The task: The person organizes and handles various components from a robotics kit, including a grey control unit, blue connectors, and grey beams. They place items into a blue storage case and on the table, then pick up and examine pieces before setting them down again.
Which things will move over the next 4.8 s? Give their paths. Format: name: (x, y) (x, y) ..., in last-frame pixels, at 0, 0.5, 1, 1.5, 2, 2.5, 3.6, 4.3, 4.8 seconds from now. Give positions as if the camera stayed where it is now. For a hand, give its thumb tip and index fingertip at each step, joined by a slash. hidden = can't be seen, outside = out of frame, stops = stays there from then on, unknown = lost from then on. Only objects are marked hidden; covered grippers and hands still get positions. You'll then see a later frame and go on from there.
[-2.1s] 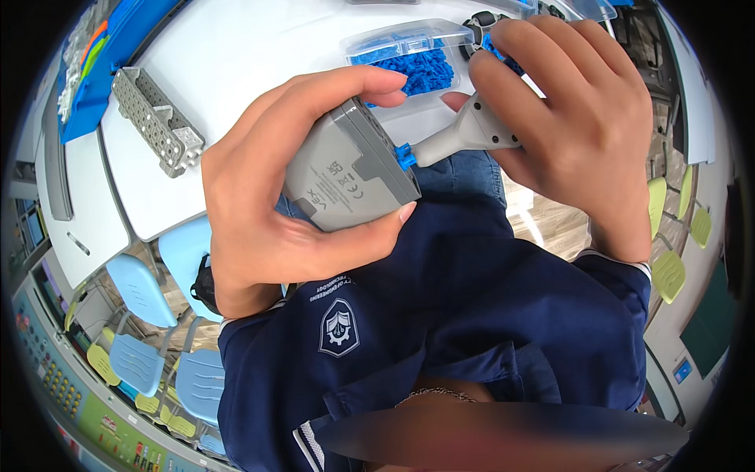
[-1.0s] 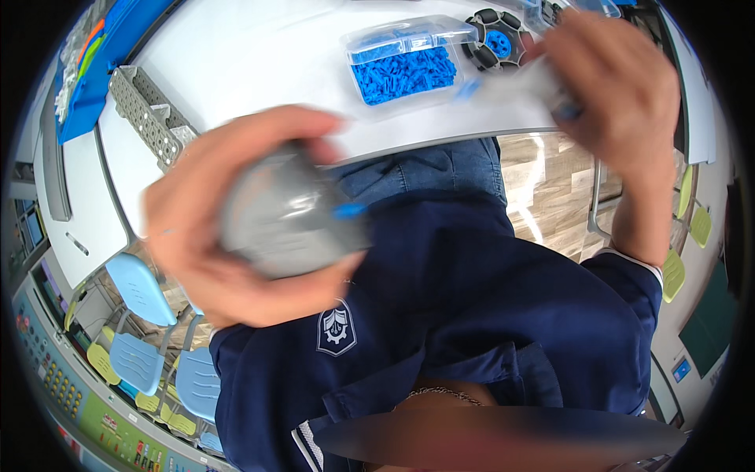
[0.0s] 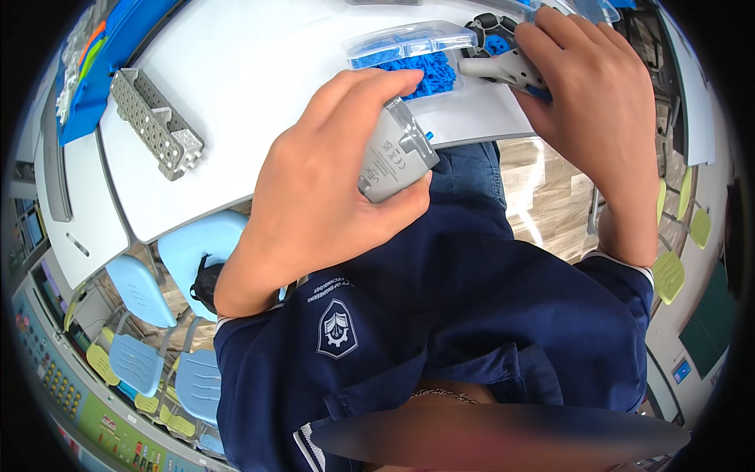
grey VEX motor: (394, 151) (390, 162) (381, 178) (370, 192) (397, 183) (397, 162) (117, 51) outside hidden
grey and blue pin puller tool: (513, 68) (481, 126) (487, 144) (495, 155) (499, 76) (514, 71) (616, 121) outside hidden
small blue connector pin: (429, 136) (430, 154) (431, 171) (432, 187) (437, 76) (406, 71) hidden hidden hidden
left hand: (402, 172)/(415, 83) (402, 180)/(417, 84) (402, 201)/(418, 100) (377, 260)/(391, 124) (393, 201)/(431, 117) (398, 175)/(419, 96) (125, 69)/(99, 28) (430, 41)/outside unknown
right hand: (524, 78)/(543, 68) (515, 115)/(496, 78) (500, 114)/(508, 90) (505, 127)/(508, 102) (522, 87)/(523, 56) (525, 86)/(544, 68) (567, 108)/(589, 104) (496, 7)/outside unknown

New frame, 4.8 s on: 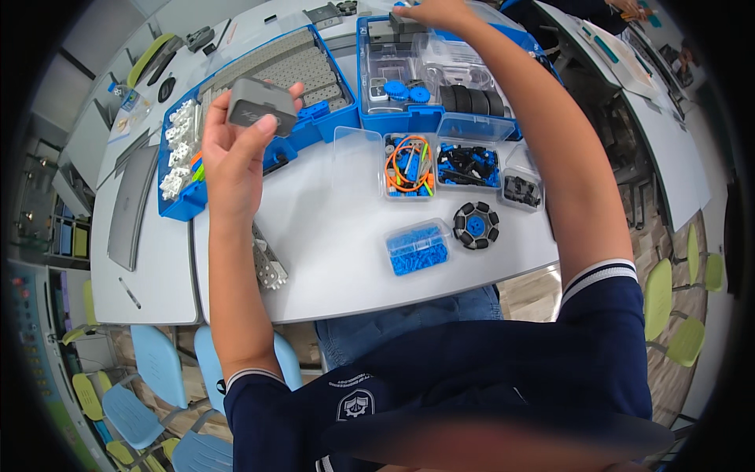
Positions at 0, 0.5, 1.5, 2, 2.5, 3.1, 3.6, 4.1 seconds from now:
grey VEX motor: (262, 106) (238, 107) (249, 109) (245, 116) (252, 108) (263, 160) (274, 200) (296, 212)
grey and blue pin puller tool: (407, 11) (383, 20) (376, 44) (372, 42) (394, 19) (365, 88) (337, 171) (307, 258)
left hand: (269, 113)/(259, 79) (235, 112)/(252, 86) (236, 113)/(259, 89) (230, 123)/(253, 97) (223, 117)/(249, 90) (225, 105)/(204, 79) (281, 217)/(269, 173) (292, 233)/(294, 190)
right hand: (396, 15)/(421, 11) (386, 49)/(399, 28) (386, 61)/(386, 46) (372, 62)/(383, 63) (362, 32)/(369, 37) (395, 67)/(396, 40) (341, 207)/(323, 153) (339, 253)/(336, 237)

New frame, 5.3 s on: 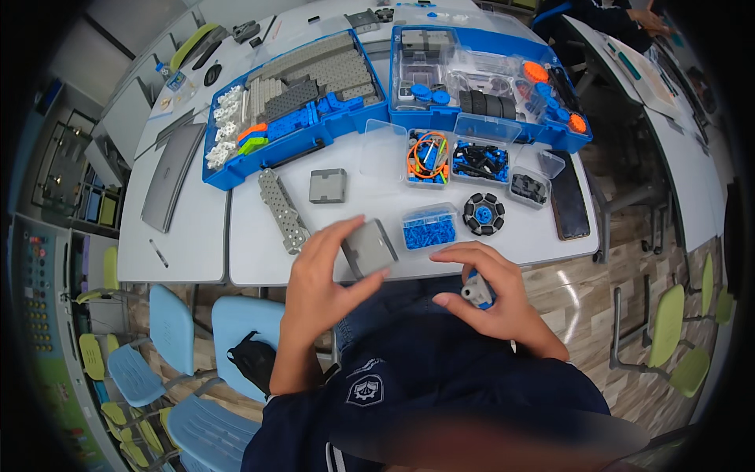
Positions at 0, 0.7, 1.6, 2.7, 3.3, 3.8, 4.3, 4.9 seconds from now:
grey VEX motor: (369, 248) (345, 212) stops
grey and blue pin puller tool: (477, 290) (533, 239) (544, 289) (547, 292) (549, 270) (545, 274) hidden hidden
grey robot control unit with screen: (363, 20) (363, 20) (363, 20) (363, 20) (363, 20) (363, 20) (364, 25) (386, 27)
left hand: (380, 275)/(360, 220) (440, 317)/(441, 277) (534, 304)/(519, 314) (535, 298)/(532, 326) (542, 277)/(536, 304) (536, 280)/(528, 305) (530, 282)/(535, 299) (528, 304)/(533, 311)
right hand: (436, 302)/(438, 257) (493, 263)/(496, 244) (441, 40)/(437, 32) (425, 55)/(410, 40) (441, 65)/(421, 43) (443, 69)/(413, 41) (375, 31)/(370, 28) (377, 1)/outside

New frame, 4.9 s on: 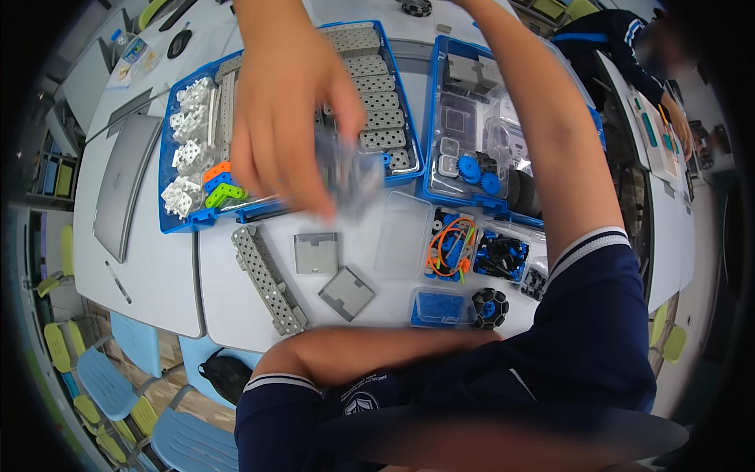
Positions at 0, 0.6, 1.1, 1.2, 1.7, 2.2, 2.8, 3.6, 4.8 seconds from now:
grey robot control unit with screen: (421, 24) (504, 82) (476, 122) (466, 114) (462, 112) (469, 113) (475, 115) (465, 104) (465, 109)
left hand: (500, 361)/(503, 363) (506, 351)/(500, 364) (505, 352)/(508, 363) (507, 352)/(506, 364) (511, 354)/(500, 365) (511, 349)/(499, 366) (514, 353)/(504, 365) (518, 344)/(507, 364) (518, 345)/(506, 365)
right hand: outside (531, 74)/(535, 66) (486, 133)/(490, 126) (474, 124)/(479, 121) (464, 123)/(476, 118) (469, 128)/(474, 119) (469, 120)/(481, 105) (465, 133)/(474, 126) (466, 69)/(450, 65)

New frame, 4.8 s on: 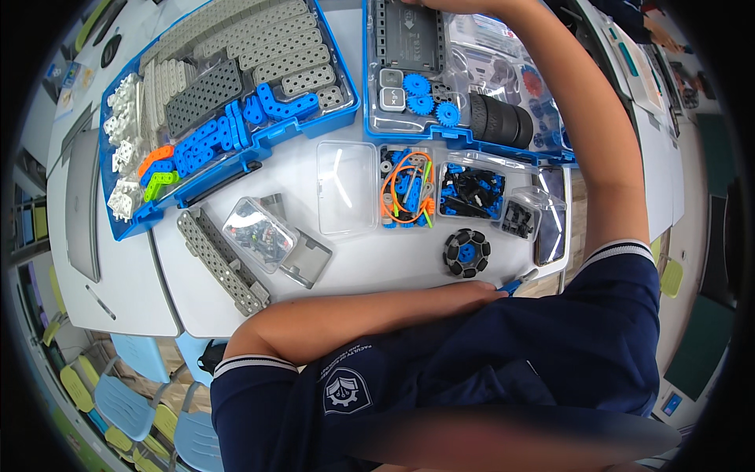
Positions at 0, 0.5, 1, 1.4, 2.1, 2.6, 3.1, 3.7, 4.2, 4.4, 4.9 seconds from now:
grey robot control unit with screen: (408, 37) (406, 37) (412, 36) (426, 12) (404, 31) (402, 33) (407, 30) (406, 11) (443, 10) (422, 10) (406, 35)
right hand: outside outside (399, 10)/outside outside (419, 53)/(425, 39) (415, 59)/(405, 33) (422, 68)/(400, 10) (421, 40)/outside outside (420, 44)/outside (413, 82)/outside

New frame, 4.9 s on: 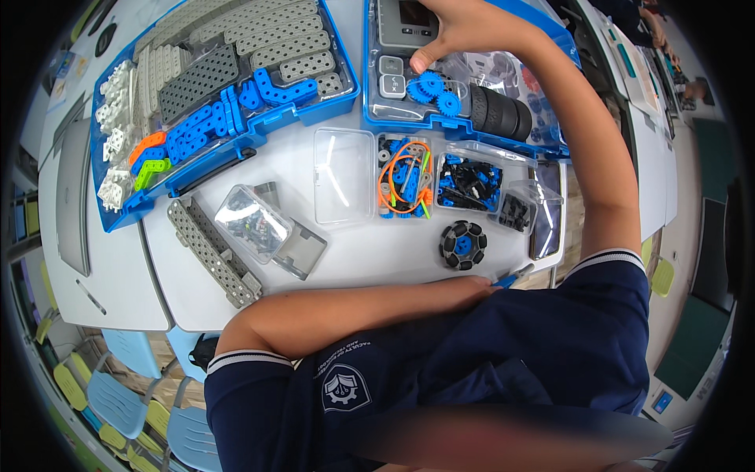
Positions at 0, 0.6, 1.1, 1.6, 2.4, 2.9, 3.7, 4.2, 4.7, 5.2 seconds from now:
grey robot control unit with screen: (407, 25) (411, 31) (433, 17) (520, 0) (432, 16) (419, 27) (411, 28) stops
right hand: (412, 72)/outside (396, 13)/outside outside outside outside/(442, 10) (439, 19)/outside (431, 39)/outside (432, 42)/outside (422, 51)/(405, 4) (429, 47)/outside

